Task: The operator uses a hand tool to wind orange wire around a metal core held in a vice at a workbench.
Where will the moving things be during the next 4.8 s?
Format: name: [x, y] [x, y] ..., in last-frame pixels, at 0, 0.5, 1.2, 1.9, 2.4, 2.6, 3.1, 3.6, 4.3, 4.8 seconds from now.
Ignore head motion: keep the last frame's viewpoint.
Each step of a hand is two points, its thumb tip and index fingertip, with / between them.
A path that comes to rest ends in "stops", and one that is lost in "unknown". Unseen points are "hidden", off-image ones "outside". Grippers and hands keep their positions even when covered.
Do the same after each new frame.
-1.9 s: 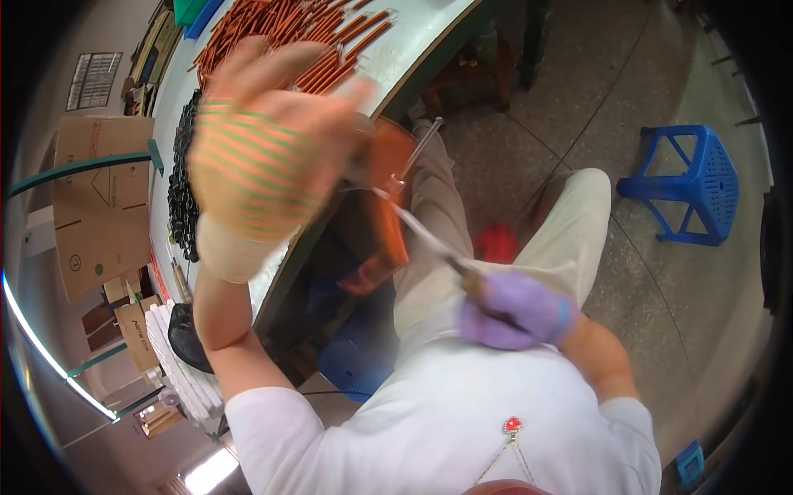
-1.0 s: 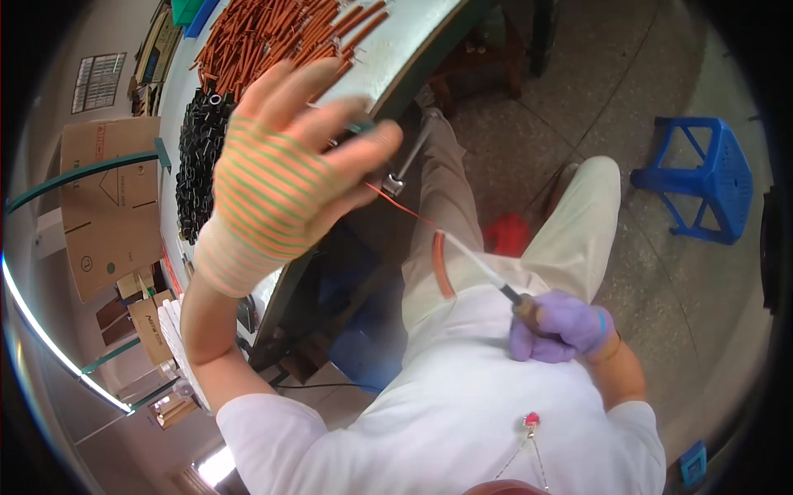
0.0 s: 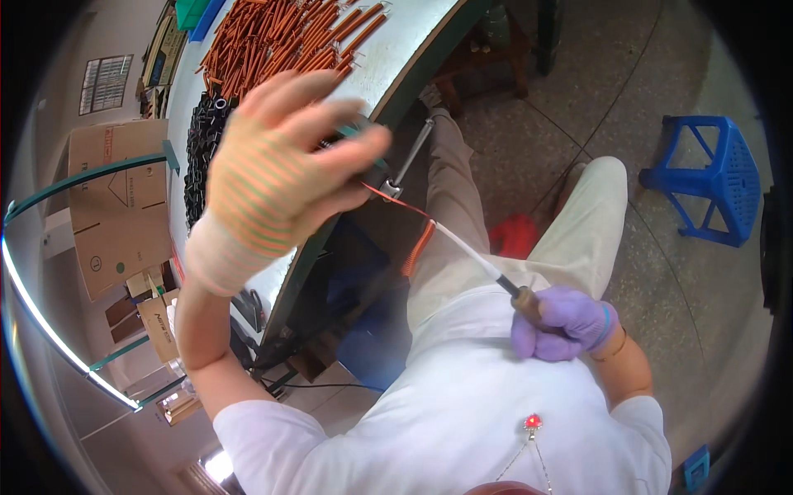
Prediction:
hook tool with wooden handle: [507, 285] [511, 290] [356, 223] [377, 242] [413, 256] [420, 277] [363, 237] [491, 282] [397, 249] [442, 253]
coiled orange wire: [423, 241] [423, 245] [232, 118] [279, 94] [356, 229] [306, 167] [246, 88] [402, 230] [283, 44] [280, 133]
left hand: [326, 170]/[358, 129] [322, 180]/[359, 117] [264, 112]/[258, 79] [290, 58]/[308, 36] [353, 6]/outside [407, 30]/[450, 11] [262, 81]/[273, 47] [313, 147]/[307, 54] [294, 55]/[296, 45] [285, 116]/[281, 88]
right hand: [534, 296]/[520, 359] [529, 315]/[523, 332] [402, 251]/[393, 313] [414, 271]/[393, 334] [439, 289]/[415, 336] [453, 308]/[430, 348] [397, 276]/[371, 333] [513, 320]/[507, 317] [430, 283]/[409, 333] [475, 298]/[467, 321]

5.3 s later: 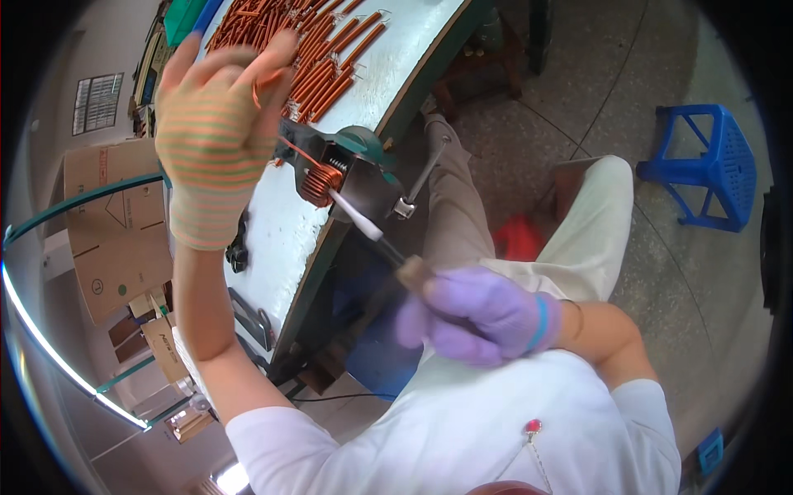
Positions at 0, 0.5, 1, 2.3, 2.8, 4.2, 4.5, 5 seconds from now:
hook tool with wooden handle: [390, 251] [536, 309] [510, 295] [523, 312] [617, 302] [546, 307] [424, 240] [484, 265]
coiled orange wire: [263, 89] [470, 272] [406, 229] [452, 269] [249, 100] [468, 234] [247, 196] [384, 184]
left hand: [284, 73]/[307, 36] [386, 207]/[432, 162] [317, 185]/[314, 124] [367, 200]/[407, 166] [326, 145]/[294, 74] [371, 193]/[358, 112] [276, 134]/[271, 96] [362, 204]/[307, 108]
right hand: [423, 291]/[414, 340] [545, 341]/[533, 360] [533, 328]/[517, 351] [538, 344]/[522, 367] [603, 337]/[584, 343] [549, 337]/[538, 348] [451, 281]/[442, 314] [510, 305]/[498, 320]

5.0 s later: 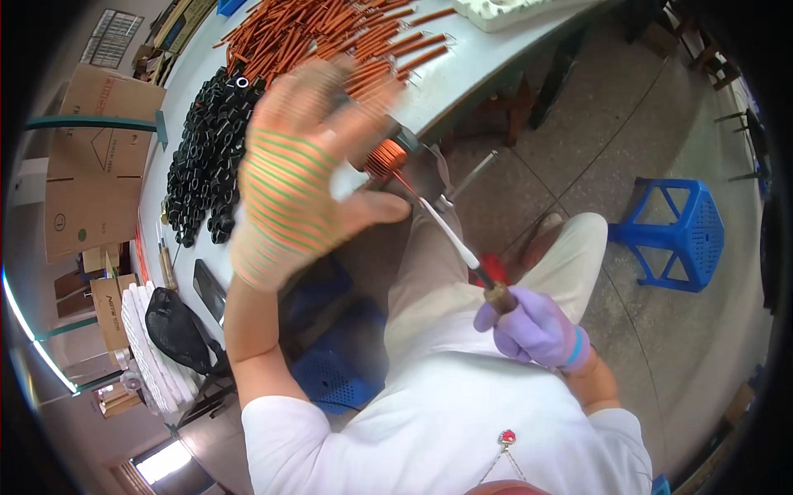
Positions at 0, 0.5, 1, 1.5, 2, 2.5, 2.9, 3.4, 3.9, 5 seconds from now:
hook tool with wooden handle: [483, 276] [551, 338] [590, 323] [482, 272] [537, 327] [472, 242] [509, 287] [525, 305] [507, 286] [496, 240]
coiled orange wire: [406, 184] [498, 253] [467, 248] [335, 273] [352, 194] [369, 132] [388, 150] [406, 168] [419, 181] hidden
left hand: [400, 192]/[390, 88] [424, 209]/[432, 119] [414, 171]/[455, 137] [352, 121]/[356, 76] [434, 192]/[450, 141] [363, 107]/[337, 57] [386, 165]/[396, 129] [412, 205]/[419, 169] [410, 188]/[406, 138] [377, 265]/[387, 210]
right hand: [503, 314]/[489, 328] [552, 365]/[538, 369] [584, 343]/[579, 346] [483, 304]/[462, 327] [539, 342]/[533, 345] [480, 280]/[480, 284] [505, 315]/[497, 319] [523, 339]/[524, 339] [508, 318]/[509, 317] [498, 275]/[501, 285]

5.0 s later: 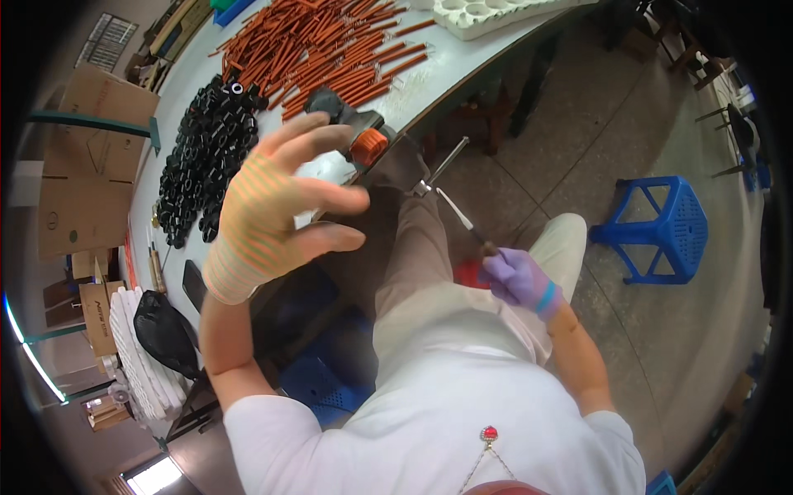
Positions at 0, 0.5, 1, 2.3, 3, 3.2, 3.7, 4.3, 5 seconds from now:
hook tool with wooden handle: [477, 235] [479, 212] [481, 260] [456, 247] [415, 298] [449, 284] [481, 245] [598, 262] [463, 265]
ring core wound with orange wire: [368, 146] [368, 147] [324, 43] hidden hidden hidden hidden hidden hidden
black ring core: hidden hidden hidden hidden [278, 209] [332, 172] [405, 140] [395, 145] [382, 152]
metal vice handle: [447, 162] [447, 162] [406, 205] [427, 190] [427, 190] [427, 190] [420, 207] [431, 191] [445, 169]
left hand: [362, 246]/[371, 191] [360, 169]/[367, 107] [351, 47]/[333, 9] [231, 245]/[223, 222] [283, 218]/[270, 199] [338, 180]/[311, 158] [401, 160]/[387, 128] [428, 152]/[415, 135] [388, 167]/[382, 134]
right hand: [481, 269]/[484, 279] [492, 243]/[480, 263] [501, 288]/[497, 277] [464, 274]/[460, 286] [439, 324]/[433, 327] [461, 318]/[451, 312] [494, 269]/[487, 281] [569, 273]/[540, 282] [481, 274]/[470, 293]

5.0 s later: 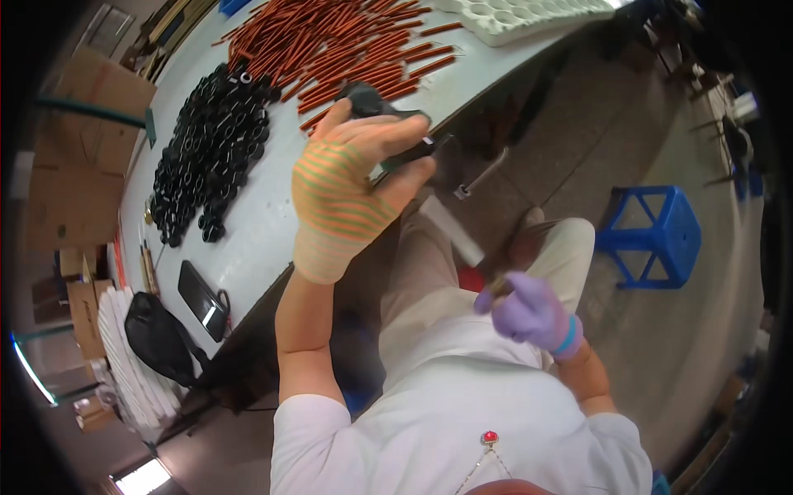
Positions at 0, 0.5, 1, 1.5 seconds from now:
hook tool with wooden handle: [484, 269] [521, 195] [463, 220] [543, 198]
metal vice handle: [486, 172] [486, 172] [458, 197] [452, 196]
left hand: [425, 167]/[426, 133] [365, 167]/[358, 118] [352, 78]/[358, 52] [346, 53]/[334, 49]
right hand: [503, 277]/[490, 296] [511, 221]/[492, 242] [471, 250]/[455, 281] [520, 228]/[491, 245]

